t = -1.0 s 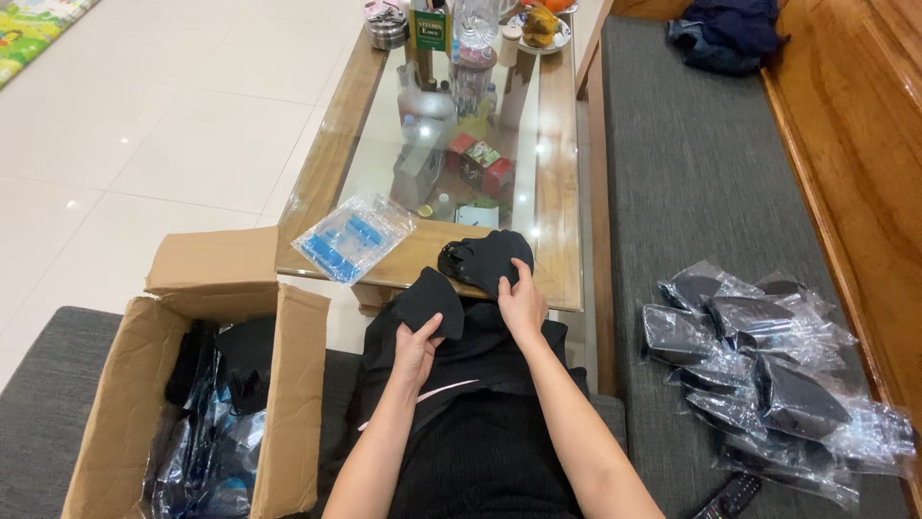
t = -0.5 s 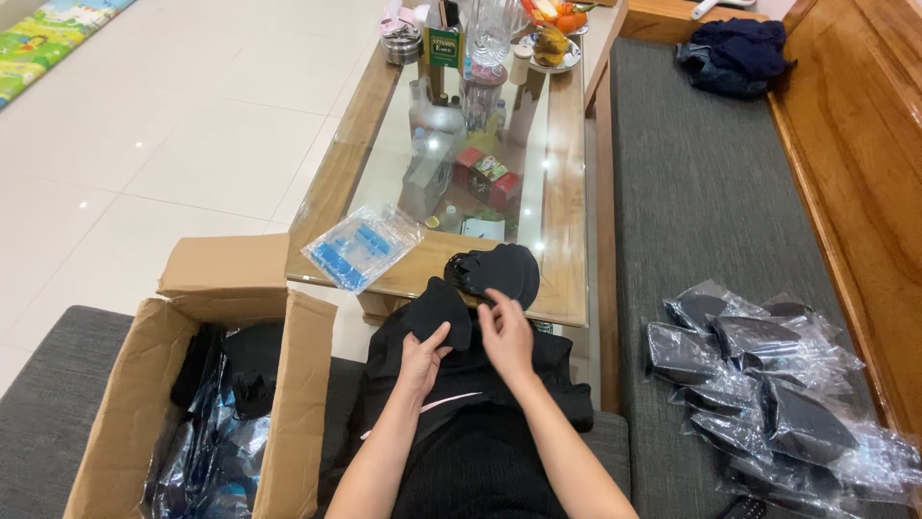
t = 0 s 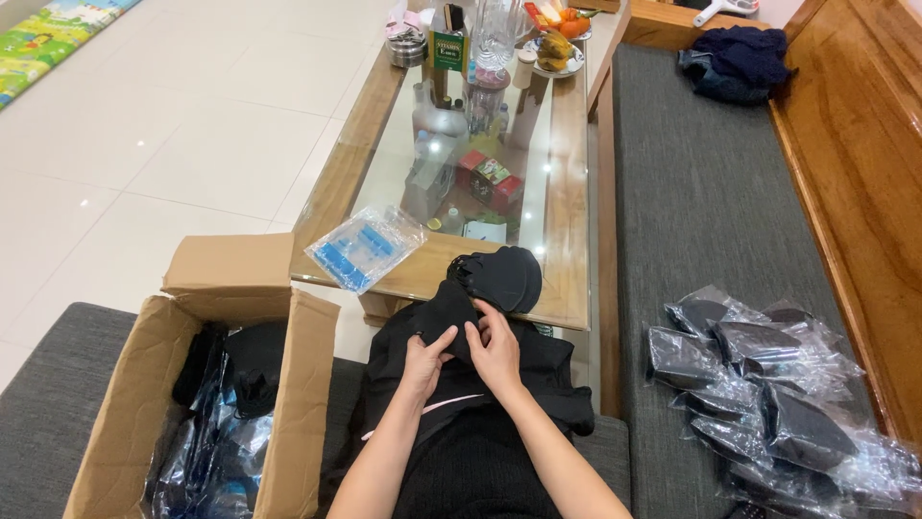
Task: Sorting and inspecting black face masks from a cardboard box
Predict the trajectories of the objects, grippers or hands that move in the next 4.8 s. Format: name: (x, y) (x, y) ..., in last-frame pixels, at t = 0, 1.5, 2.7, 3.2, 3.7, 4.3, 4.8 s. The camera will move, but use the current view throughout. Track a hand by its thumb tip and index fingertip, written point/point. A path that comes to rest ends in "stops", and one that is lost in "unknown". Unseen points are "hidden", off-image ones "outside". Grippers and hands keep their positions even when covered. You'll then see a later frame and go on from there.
black face mask: (448, 310) (444, 302) (505, 275) stops
left hand: (461, 325)/(452, 321) (459, 323)/(447, 318) (458, 333)/(443, 322) (460, 332)/(446, 322) (462, 327)/(449, 323) (458, 324)/(450, 319) (460, 329)/(433, 322)
right hand: (468, 326)/(476, 301) (463, 319)/(465, 313) (518, 291)/(522, 277) (514, 288)/(521, 273) (473, 325)/(477, 304) (467, 329)/(466, 323) (485, 301)/(481, 296)

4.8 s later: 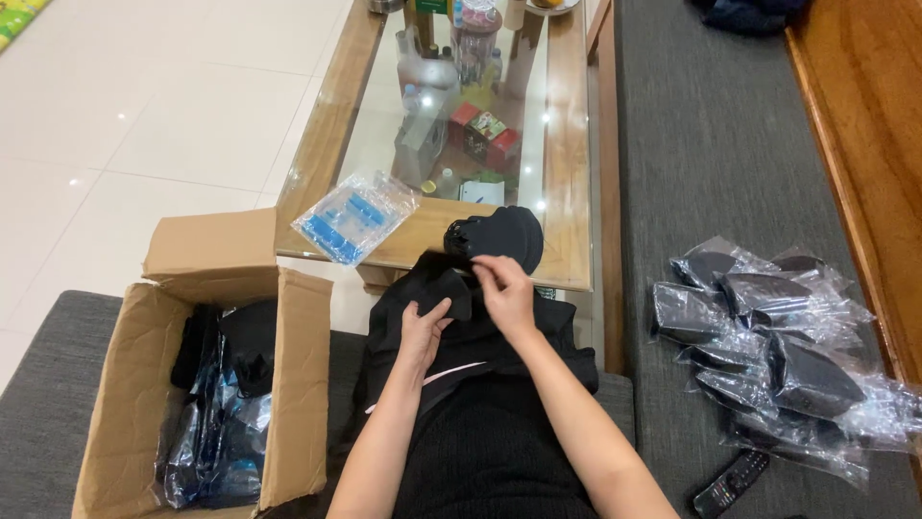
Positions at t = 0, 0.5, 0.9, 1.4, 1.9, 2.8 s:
black face mask: (445, 270) (502, 234) (499, 236) (498, 236) (500, 239) hidden
black face mask: (439, 294) (435, 287) (439, 287) (439, 285) (439, 285) (502, 236)
right hand: (476, 266)/(472, 261) (518, 253)/(527, 240) (515, 257)/(524, 239) (515, 253)/(521, 238) (457, 297)/(464, 282) (520, 246)/(529, 239)

